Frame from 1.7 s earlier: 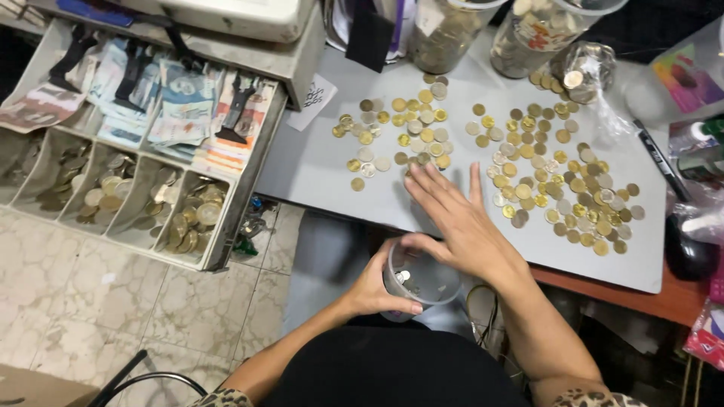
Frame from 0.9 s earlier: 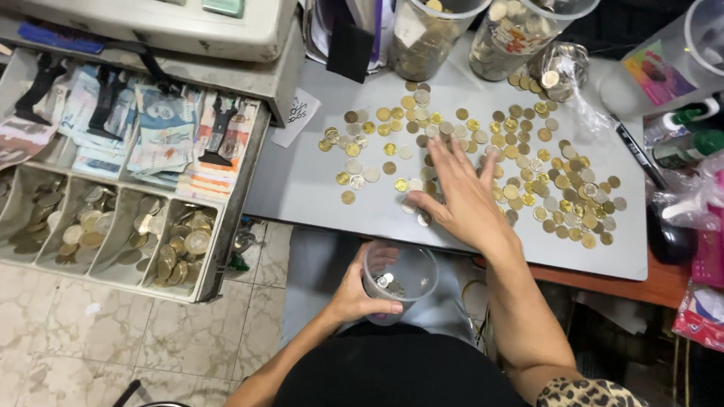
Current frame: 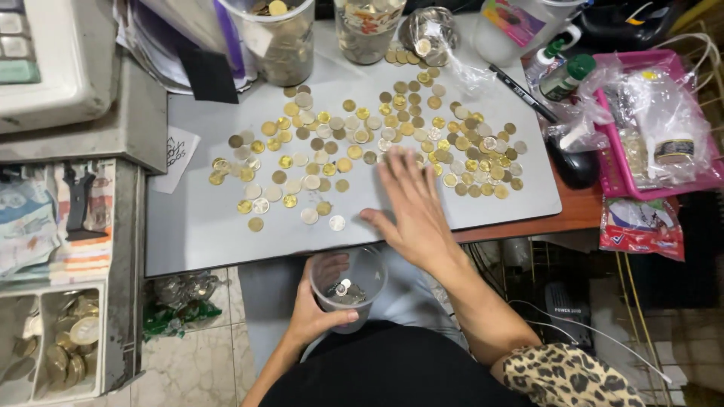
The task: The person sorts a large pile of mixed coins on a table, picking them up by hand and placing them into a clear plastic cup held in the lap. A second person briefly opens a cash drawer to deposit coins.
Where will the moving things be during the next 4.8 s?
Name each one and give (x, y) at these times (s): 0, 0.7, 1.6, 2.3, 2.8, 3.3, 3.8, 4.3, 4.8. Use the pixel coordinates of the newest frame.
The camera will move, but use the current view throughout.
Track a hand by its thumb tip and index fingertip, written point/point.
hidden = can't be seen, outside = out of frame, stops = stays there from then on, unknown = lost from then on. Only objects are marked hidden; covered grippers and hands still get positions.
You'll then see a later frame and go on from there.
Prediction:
clear plastic cup with purple label: (347, 284) (359, 284) (367, 282) (369, 279) (365, 280) (367, 281) (360, 281) stops
left hand: (358, 316)/(334, 256) (369, 317)/(344, 253) (376, 316)/(355, 252) (378, 313)/(359, 256) (376, 313)/(354, 254) (377, 314)/(352, 251) (369, 312)/(348, 254) (367, 310)/(344, 255) (367, 314)/(340, 254)
right hand: (362, 212)/(380, 159) (376, 233)/(404, 177) (393, 219)/(406, 169) (418, 183)/(446, 140) (461, 187)/(480, 150) (393, 228)/(402, 174) (422, 121)/(421, 73) (395, 103)/(397, 51) (395, 104)/(396, 73)

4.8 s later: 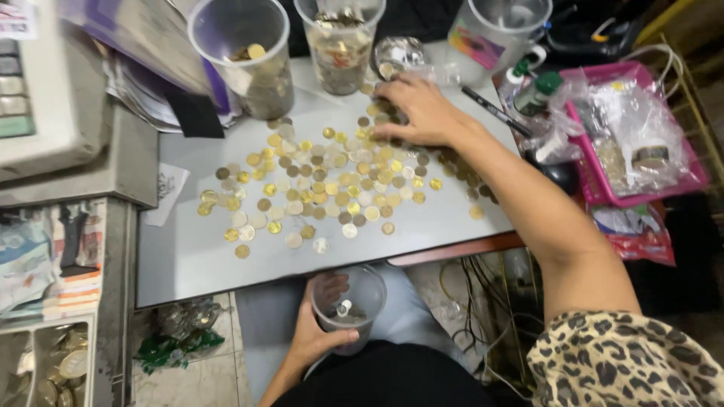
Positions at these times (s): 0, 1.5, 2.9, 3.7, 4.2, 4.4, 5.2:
clear plastic cup with purple label: (347, 304) (362, 306) (361, 306) (351, 306) (351, 306) (352, 306) (356, 310)
left hand: (358, 336)/(331, 276) (371, 341)/(348, 275) (371, 340)/(347, 276) (362, 336)/(337, 278) (361, 339)/(334, 277) (362, 340)/(336, 278) (367, 343)/(341, 279)
right hand: (372, 131)/(374, 101) (440, 220)/(428, 186) (409, 245)/(401, 210) (380, 155)/(373, 91) (419, 192)/(412, 135) (428, 221)/(417, 162) (421, 260)/(427, 222)

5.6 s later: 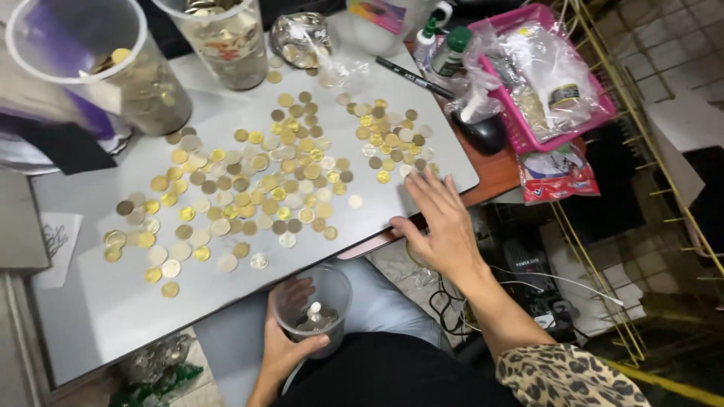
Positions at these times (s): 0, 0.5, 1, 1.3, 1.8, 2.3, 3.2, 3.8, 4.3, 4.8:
clear plastic cup with purple label: (313, 306) (313, 308) (317, 304) (313, 306) (315, 305) (302, 311) (192, 384) (230, 348) (274, 319) (283, 314)
pile of mixed gold and silver coins: (271, 187) (270, 188) (268, 186) (268, 188) (275, 184) (279, 163) stops
left hand: (329, 339)/(296, 281) (329, 338)/(296, 282) (333, 335)/(302, 281) (330, 336)/(298, 284) (332, 335)/(298, 283) (322, 341)/(278, 287) (242, 383)/(191, 344) outside outside outside
right hand: (391, 222)/(405, 182) (386, 192)/(401, 137) (379, 208)/(389, 155) (386, 186)/(404, 132) (369, 245)/(361, 208) (334, 303)/(319, 293) outside (263, 364)/(265, 356) (292, 337)/(303, 327) (306, 334)/(318, 323)

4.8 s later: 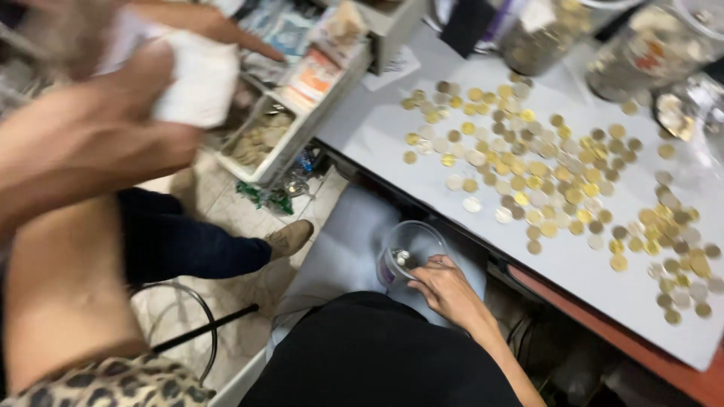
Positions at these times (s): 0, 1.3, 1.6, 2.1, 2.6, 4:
clear plastic cup with purple label: (411, 256) (415, 253) (416, 252) (416, 251) (421, 252) (425, 255)
pile of mixed gold and silver coins: (554, 175) (554, 175) (554, 175) (554, 175) (554, 175) (569, 171)
left hand: (144, 80)/(147, 72) (146, 72)/(155, 68) (147, 55)/(142, 75) unknown

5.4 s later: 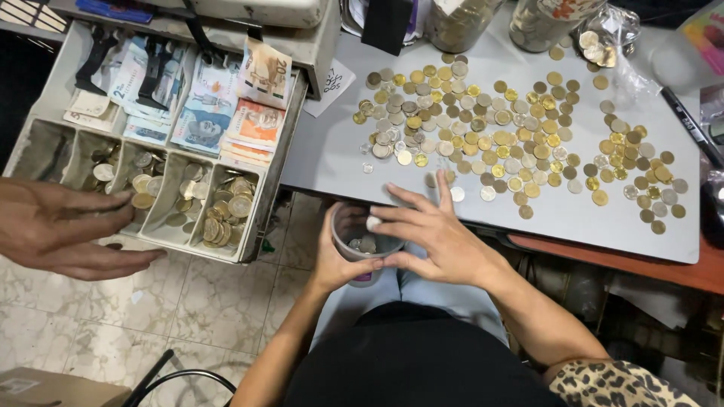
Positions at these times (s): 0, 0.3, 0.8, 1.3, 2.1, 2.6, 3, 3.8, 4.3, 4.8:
right hand: (380, 258)/(373, 219) (382, 232)/(383, 184) (384, 249)/(379, 219) (386, 209)/(382, 179) (381, 248)/(370, 207) (394, 200)/(401, 155) (398, 193)/(409, 148) (390, 199)/(401, 160) (381, 220)/(393, 167) (364, 227)/(363, 179)

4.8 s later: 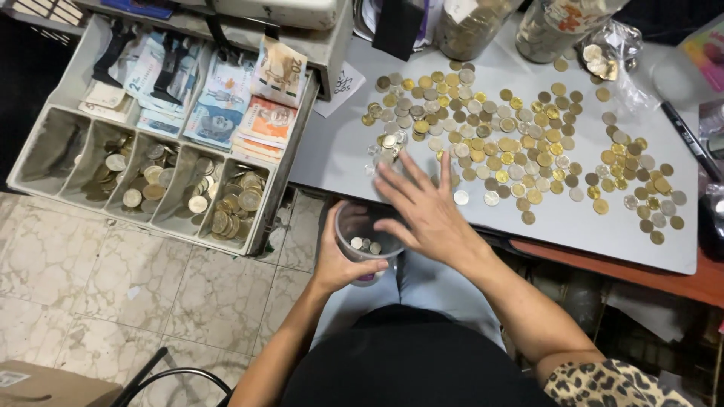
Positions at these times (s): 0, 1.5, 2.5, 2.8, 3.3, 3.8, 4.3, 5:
clear plastic cup with purple label: (369, 237) (354, 230) stops
left hand: (386, 266)/(351, 200) (374, 257)/(335, 196) stops
right hand: (370, 226)/(371, 180) (366, 237)/(362, 192) (352, 206)/(368, 162) (364, 238)/(361, 206) (372, 203)/(385, 154) (357, 230)/(363, 178) (357, 239)/(359, 195) (399, 215)/(418, 172)

